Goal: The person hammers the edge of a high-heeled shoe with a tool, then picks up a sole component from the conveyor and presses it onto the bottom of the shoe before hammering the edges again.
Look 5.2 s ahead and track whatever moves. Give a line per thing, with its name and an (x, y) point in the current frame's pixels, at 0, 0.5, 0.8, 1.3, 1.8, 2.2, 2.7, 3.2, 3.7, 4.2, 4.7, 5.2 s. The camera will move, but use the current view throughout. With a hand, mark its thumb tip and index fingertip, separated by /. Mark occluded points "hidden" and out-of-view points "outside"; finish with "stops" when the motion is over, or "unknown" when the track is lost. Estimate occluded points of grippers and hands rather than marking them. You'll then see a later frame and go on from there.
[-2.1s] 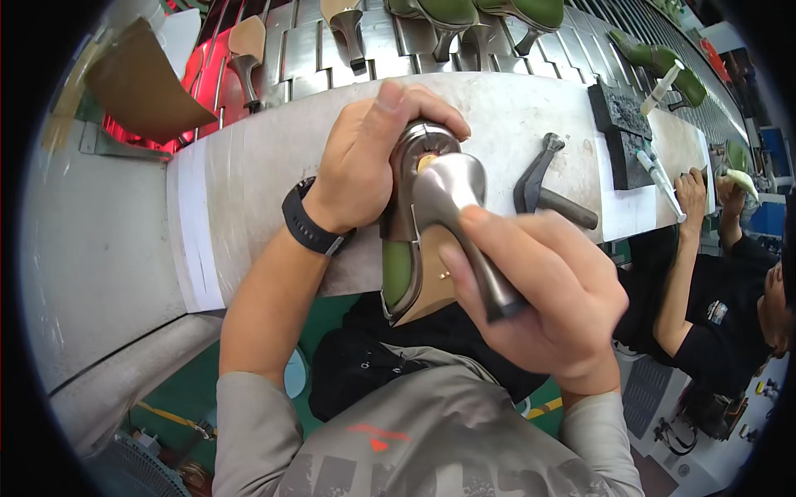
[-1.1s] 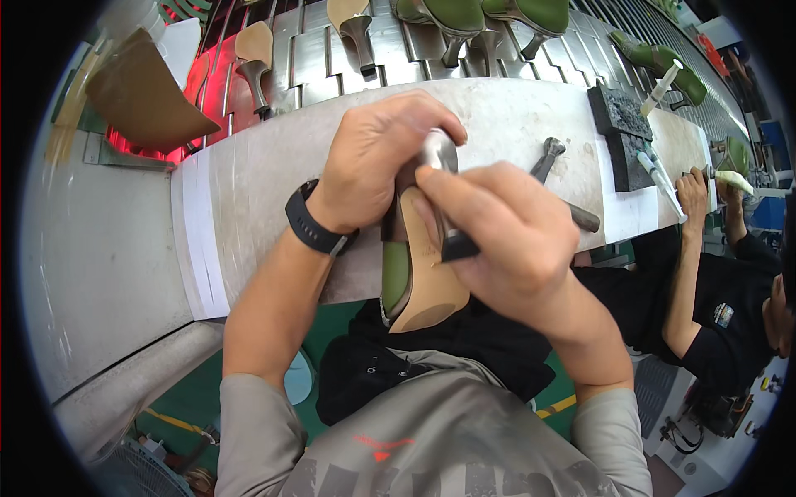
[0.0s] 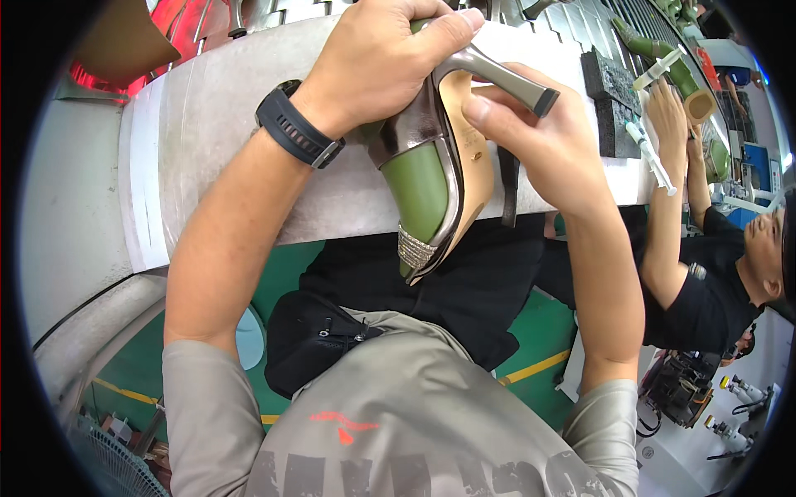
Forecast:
green high-heeled shoe with metallic heel: (429, 155) (421, 156) (425, 158) (411, 139) (342, 138) (341, 138) (359, 123) (368, 117) (382, 122) (402, 102) (419, 98) (425, 96)
cobbler's hammer: (509, 174) (509, 174) (509, 174) (509, 174) (509, 174) (509, 174) (509, 174) (509, 174) (509, 174) (509, 174) (522, 163) (536, 132)
left hand: (470, 19)/(461, 41) (471, 20)/(463, 38) (474, 20)/(463, 38) (398, 56)/(391, 14) (328, 202)/(303, 112) (355, 204)/(316, 124) (349, 193)/(340, 97) (353, 186)/(361, 104) (392, 183)/(372, 89) (383, 136)/(392, 55) (434, 120)/(444, 17) (408, 128)/(454, 26)
right hand: (463, 99)/(467, 83) (422, 99)/(434, 93) (429, 104)/(439, 92) (408, 110)/(423, 70) (359, 169)/(348, 73) (361, 169)/(348, 95) (381, 149)/(360, 70) (383, 153)/(369, 80) (438, 136)/(423, 47) (428, 119)/(434, 49) (526, 161)/(521, 114) (512, 114)/(481, 96)

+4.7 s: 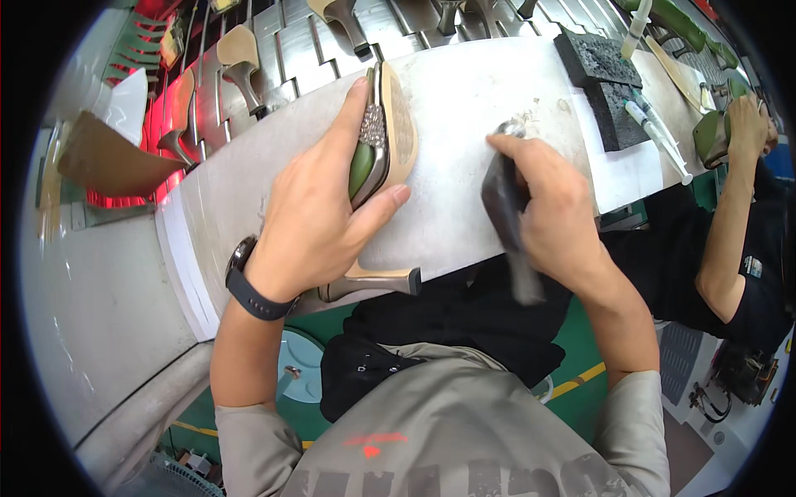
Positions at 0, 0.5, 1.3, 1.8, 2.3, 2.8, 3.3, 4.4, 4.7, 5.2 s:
green high-heeled shoe with metallic heel: (371, 174) (372, 174) (374, 172) (365, 176) (360, 185) (331, 206) (337, 196) (336, 214) (377, 185) (205, 148)
cobbler's hammer: (502, 199) (497, 156) (441, 21) (431, 60) (454, 171) (396, 284) (373, 309) (427, 275) (458, 80) (527, 110)
left hand: (394, 188)/(366, 80) (374, 202)/(376, 88) (382, 210)/(348, 89) (372, 207)/(344, 88) (372, 200)/(339, 83) (355, 214)/(326, 109) (335, 193)/(333, 144) (345, 175)/(335, 132) (391, 196)/(354, 105) (272, 156)/(168, 29)
right hand: (513, 191)/(491, 145) (466, 159)/(438, 144) (418, 51)/(399, 45) (411, 115)/(396, 107) (419, 191)/(409, 156) (382, 260)/(377, 218) (372, 296)/(351, 264) (407, 234)/(399, 197) (403, 96)/(400, 78) (488, 98)/(476, 91)

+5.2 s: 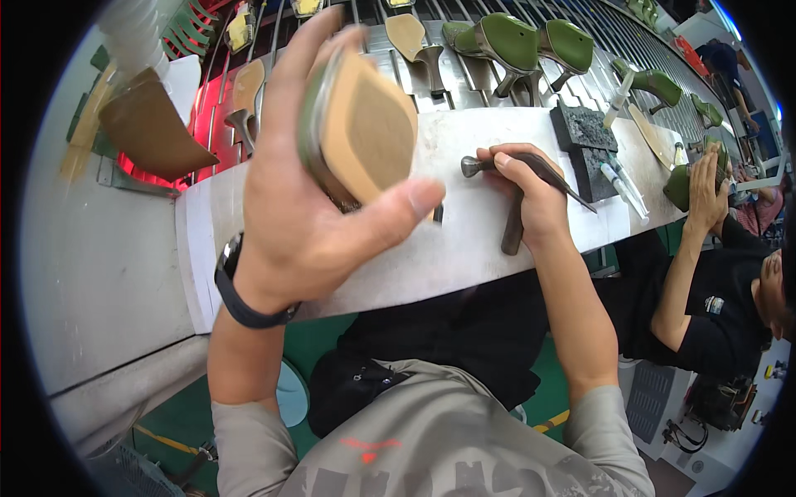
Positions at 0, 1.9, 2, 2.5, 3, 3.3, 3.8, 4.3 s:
green high-heeled shoe with metallic heel: (358, 137) (363, 249) (359, 248) (356, 251) (362, 244) (362, 242) (367, 251) (376, 259)
cobbler's hammer: (529, 165) (474, 310) (469, 303) (458, 333) (457, 391) (454, 355) (472, 265) (428, 190)
left hand: (408, 158)/(346, 42) (428, 301)/(390, 283) (422, 297)/(396, 285) (402, 294)/(397, 285) (426, 297)/(397, 280) (405, 294)/(398, 284) (415, 318)/(411, 300) (427, 320)/(419, 306)
right hand: (501, 155)/(492, 148) (466, 308)/(457, 283) (469, 303)/(456, 277) (442, 343)/(434, 310) (436, 386)/(430, 364) (441, 361)/(445, 324) (444, 289)/(462, 267) (416, 217)/(424, 215)

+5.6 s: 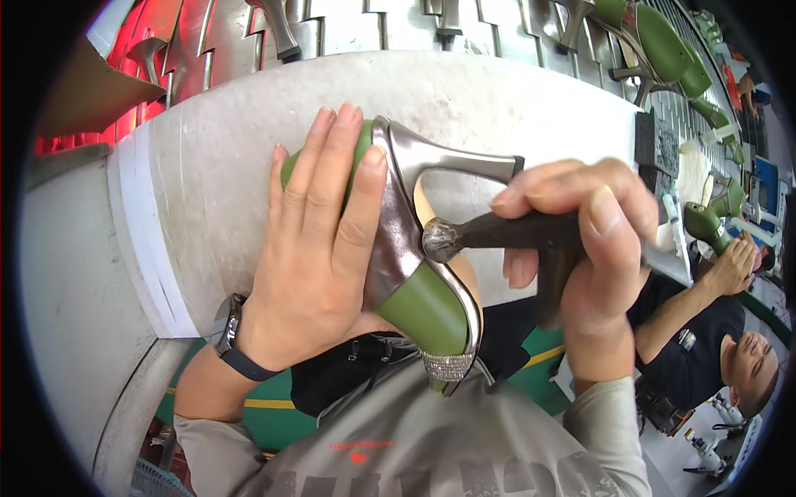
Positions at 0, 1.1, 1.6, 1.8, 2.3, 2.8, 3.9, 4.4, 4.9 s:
green high-heeled shoe with metallic heel: (398, 255) (439, 250) (515, 380) (479, 379) (476, 388) outside outside stops
cobbler's hammer: (547, 232) (576, 207) (602, 183) stops
left hand: (419, 290)/(385, 133) (430, 288)/(489, 255) (547, 416)/(574, 329) (516, 413)/(542, 360) (491, 408)/(524, 367) (445, 307)/(444, 276) (489, 222)/(496, 190) (478, 255)/(490, 215) (476, 199)/(543, 133)
right hand: (598, 198)/(536, 199) (562, 225)/(575, 191) (462, 388)/(552, 401) (459, 382)/(510, 376) (453, 390)/(510, 387) outside outside unknown

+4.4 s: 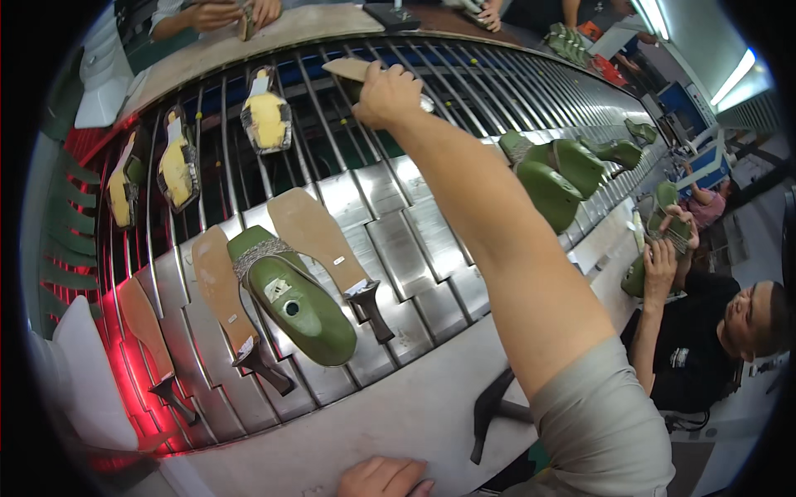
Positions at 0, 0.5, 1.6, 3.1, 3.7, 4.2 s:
tan sole with metallic heel: (354, 71) (575, 241) (500, 472) (414, 461) (387, 451) (400, 436)
green shoe upper on last with yellow underside: (417, 99) (490, 310) outside outside outside (330, 482)
left hand: (428, 484)/(423, 467) (412, 462)/(414, 463) outside/(338, 458) outside/(290, 453) outside/(294, 452) outside/(323, 436)
right hand: (364, 101)/(383, 58) (517, 249)/(480, 226) (514, 424)/(465, 393) (435, 491)/(457, 468) (407, 473)/(405, 480) (419, 471)/(426, 469)

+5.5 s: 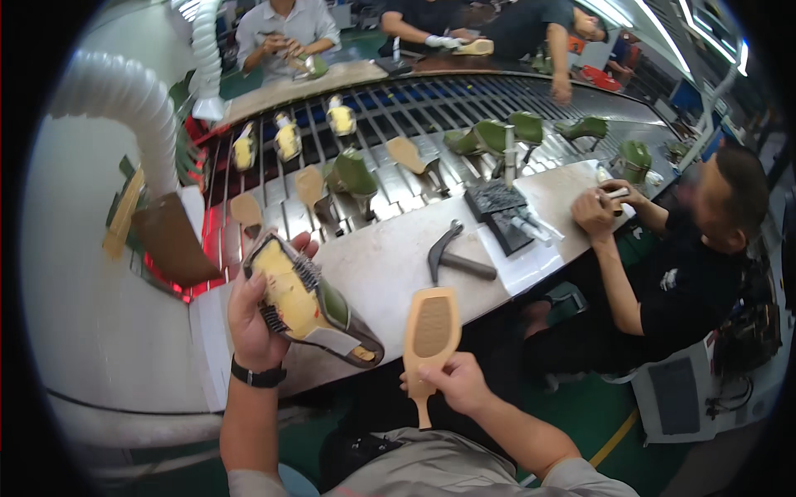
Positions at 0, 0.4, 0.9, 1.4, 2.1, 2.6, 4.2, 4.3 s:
tan sole with metallic heel: (429, 348) (375, 365) (353, 363) (355, 368) (378, 339) (408, 304) (344, 361) (344, 362)
green shoe upper on last with yellow underside: (308, 304) (327, 298) (314, 326) (328, 334) (340, 335) (357, 312) (318, 319) (319, 320)
left hand: (259, 267)/(275, 226) (328, 301)/(334, 249) (336, 394)/(352, 279) (336, 354)/(351, 285) (360, 348)/(369, 266) (327, 236)/(374, 220) (291, 339)/(316, 287) (290, 338)/(315, 289)
right hand: (420, 364)/(408, 362) (374, 390)/(367, 403) (370, 393)/(362, 397) (372, 392)/(371, 409) (399, 365)/(375, 363) (416, 290)/(388, 300) (376, 375)/(389, 382) (372, 378)/(389, 385)

